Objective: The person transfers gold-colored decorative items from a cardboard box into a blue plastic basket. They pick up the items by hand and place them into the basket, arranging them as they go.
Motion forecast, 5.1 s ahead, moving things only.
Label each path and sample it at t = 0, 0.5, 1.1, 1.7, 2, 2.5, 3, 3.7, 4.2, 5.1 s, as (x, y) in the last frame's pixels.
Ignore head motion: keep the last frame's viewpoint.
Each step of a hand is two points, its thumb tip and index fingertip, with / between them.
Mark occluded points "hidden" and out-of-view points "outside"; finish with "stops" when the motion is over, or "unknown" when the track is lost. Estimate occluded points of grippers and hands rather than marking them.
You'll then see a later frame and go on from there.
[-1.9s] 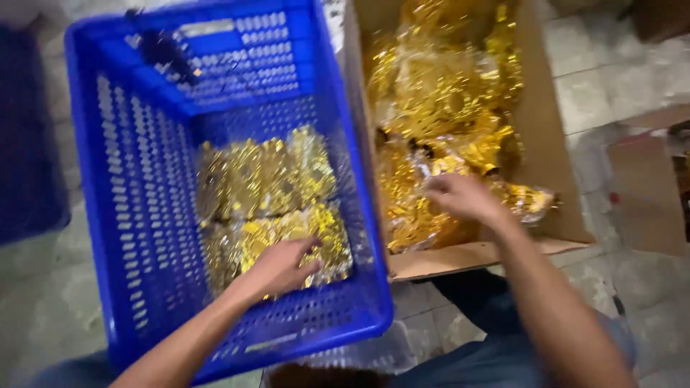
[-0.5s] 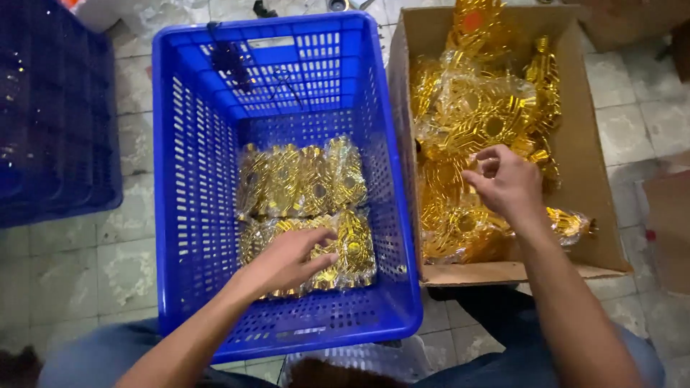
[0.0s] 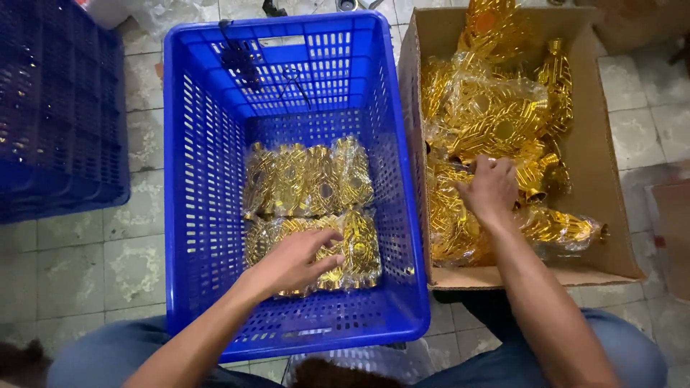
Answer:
wrapped gold trophy ornament: hidden hidden (430, 202) (366, 261) (295, 252) (293, 249) stops
wrapped gold trophy ornament: (483, 101) (483, 101) (483, 101) (483, 101) (483, 101) (483, 101) (483, 101) (485, 97) (473, 94) (312, 223)
left hand: (343, 259)/(343, 243) (344, 259)/(340, 243) (339, 225)/(333, 199) (341, 260)/(343, 259) (297, 234)/(303, 226) (322, 299)/(309, 295) (331, 296)/(328, 268) (342, 276)/(337, 236) (332, 224)/(329, 199) (306, 232)/(287, 207)
right hand: (451, 186)/(475, 170) (440, 210)/(455, 203) (444, 224)/(465, 237) (373, 256)/(375, 250) (423, 207)/(426, 199) (439, 197)/(443, 189) (498, 118)/(500, 116) (482, 112)/(491, 104) (486, 85)/(518, 129) (378, 217)/(378, 208)

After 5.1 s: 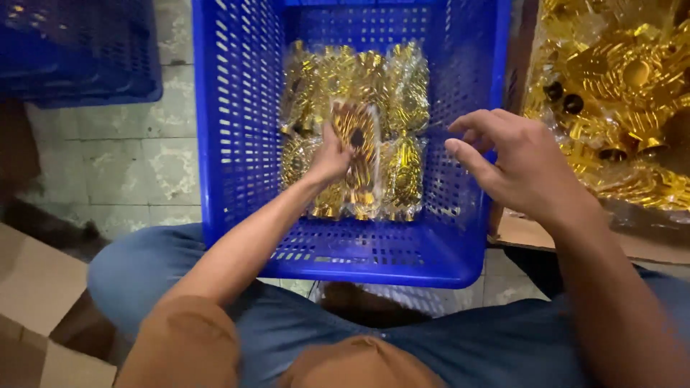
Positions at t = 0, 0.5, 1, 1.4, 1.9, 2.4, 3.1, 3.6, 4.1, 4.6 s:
wrapped gold trophy ornament: (357, 145) (368, 171) stops
wrapped orange-gold trophy ornament: (649, 189) (649, 189) (649, 189) (644, 189) outside (482, 108) (332, 124) (291, 172) (297, 164) (297, 164)
left hand: (351, 155)/(331, 123) (381, 205)/(374, 196) (425, 204)/(420, 187) (405, 210)/(402, 189) (410, 196)/(410, 181) (429, 175)/(433, 152) (332, 148)/(317, 118) (293, 201)/(291, 196) (339, 214)/(334, 195) (366, 211)/(356, 193)
right hand: (451, 149)/(452, 137) (502, 136)/(505, 122) outside (651, 191)/(668, 157) outside (525, 160)/(513, 152) (465, 136)/(466, 112) (497, 119)/(495, 99) outside (646, 109)/(687, 103)

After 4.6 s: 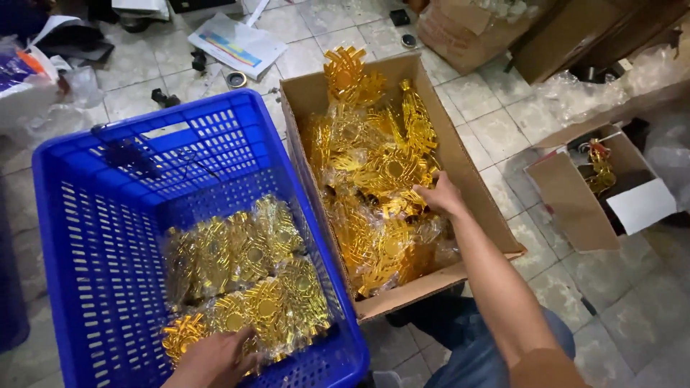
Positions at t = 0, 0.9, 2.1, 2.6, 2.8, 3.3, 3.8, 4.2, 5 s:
gold leaf-shaped ornament: (394, 169) (386, 169) (237, 303) (245, 218) (240, 193) (246, 185) stops
left hand: (265, 355)/(253, 341) (263, 355)/(254, 333) (233, 295)/(225, 288) (239, 230)/(235, 226) (246, 200)/(244, 198) (259, 229)/(259, 231) (183, 322)/(190, 302) (216, 300)/(215, 285) (251, 296)/(257, 286)
right hand: (414, 188)/(434, 175) (386, 176)/(394, 145) (278, 323)/(265, 304) (320, 271)/(308, 243) (314, 285)/(307, 262) (376, 193)/(376, 179) (406, 205)/(414, 185) (394, 192)/(380, 181) (333, 190)/(352, 204)

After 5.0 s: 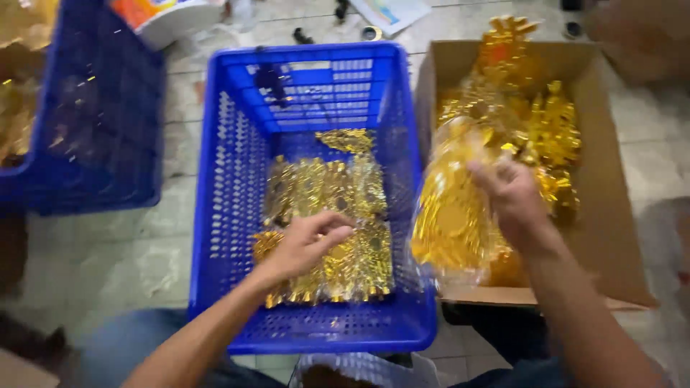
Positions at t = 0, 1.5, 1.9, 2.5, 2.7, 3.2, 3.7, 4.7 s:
wrapped gold leaf-shaped ornament: (451, 205) (295, 136) (292, 146) stops
wrapped gold leaf-shaped ornament: (455, 216) hidden hidden (407, 228) (392, 196) (342, 134) (341, 129) (355, 137)
gold leaf-shaped ornament: hidden hidden hidden hidden hidden hidden (462, 146) (533, 187)
left hand: (350, 228)/(353, 222) (313, 140)/(310, 138) (327, 138)/(316, 130) (354, 151)/(363, 162) (369, 194)/(377, 199) (332, 145)/(338, 140) (369, 143)/(367, 133) (318, 249)/(325, 233)

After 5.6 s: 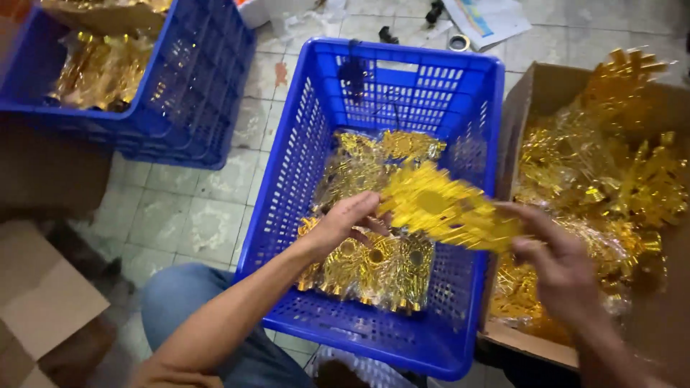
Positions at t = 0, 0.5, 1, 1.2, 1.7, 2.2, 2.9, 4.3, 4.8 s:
gold leaf-shaped ornament: (442, 210) (358, 204) (385, 145) stops
wrapped gold trophy ornament: (569, 146) (569, 146) (569, 146) (569, 146) (569, 146) (573, 147) (564, 144) (424, 194) (426, 190)
left hand: (376, 200)/(388, 204) (344, 194)/(338, 179) (405, 161)/(414, 168) (432, 224)/(439, 223) (374, 231)/(376, 217) (371, 227)/(372, 215) (399, 216)/(399, 217) (424, 202)/(415, 203) (451, 145)/(444, 161)
right hand: (519, 240)/(499, 211) (441, 260)/(442, 229) (468, 250)/(470, 222) (496, 235)/(496, 212) (596, 198)/(593, 193) (567, 164)/(610, 143) (591, 159)/(584, 177) (575, 252)/(582, 220) outside

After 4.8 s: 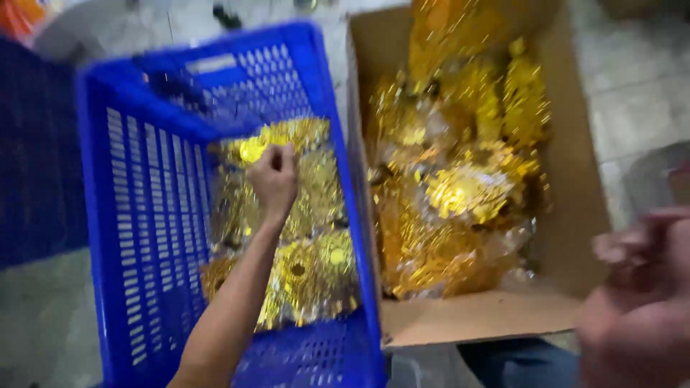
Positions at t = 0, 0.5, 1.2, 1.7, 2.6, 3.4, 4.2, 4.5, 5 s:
wrapped gold trophy ornament bundle: hidden (415, 125) (422, 96) (302, 259) (297, 291) (283, 290) (278, 207) (287, 199) (286, 202)
left hand: (292, 145)/(294, 164) (399, 99)/(392, 97) (398, 104)/(388, 90) (273, 258)/(264, 226) (269, 303)/(280, 278) (272, 303)/(260, 275) (268, 222)/(256, 206) (283, 217)/(278, 220) (305, 250)/(304, 211)
right hand: (659, 239)/(640, 236) (685, 255)/(650, 243) (537, 197)/(540, 174) (311, 239)/(314, 226) (302, 235)/(305, 229) (318, 339)/(307, 310) (316, 345)/(316, 309) stops

